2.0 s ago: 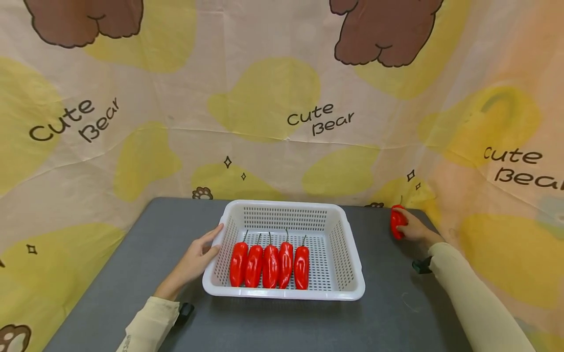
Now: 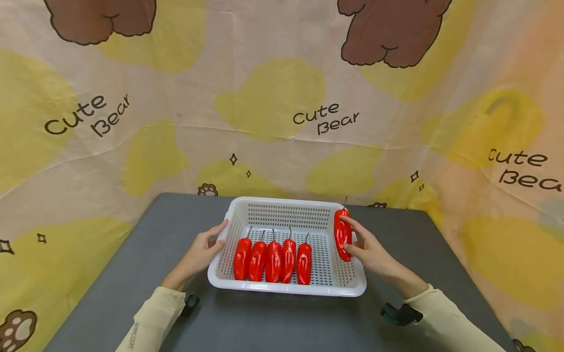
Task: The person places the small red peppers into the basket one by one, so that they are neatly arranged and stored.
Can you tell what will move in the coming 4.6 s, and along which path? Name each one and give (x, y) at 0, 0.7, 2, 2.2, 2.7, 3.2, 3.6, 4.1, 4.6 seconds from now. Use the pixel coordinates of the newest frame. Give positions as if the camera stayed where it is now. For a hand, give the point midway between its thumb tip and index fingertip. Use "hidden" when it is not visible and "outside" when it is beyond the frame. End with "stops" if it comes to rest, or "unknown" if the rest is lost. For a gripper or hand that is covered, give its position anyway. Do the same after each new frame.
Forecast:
small red pepper: (343, 235) (323, 246) (316, 262) stops
right hand: (338, 231) (315, 246) (308, 262) (307, 263) (308, 262) (306, 260) (306, 257) (308, 247) (311, 239)

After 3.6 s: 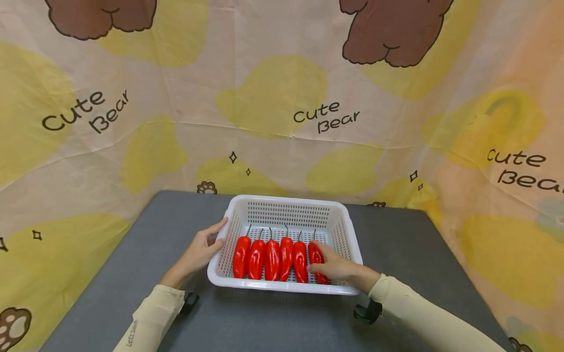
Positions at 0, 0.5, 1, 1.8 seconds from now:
right hand: (305, 256) (307, 246) (311, 238) unknown

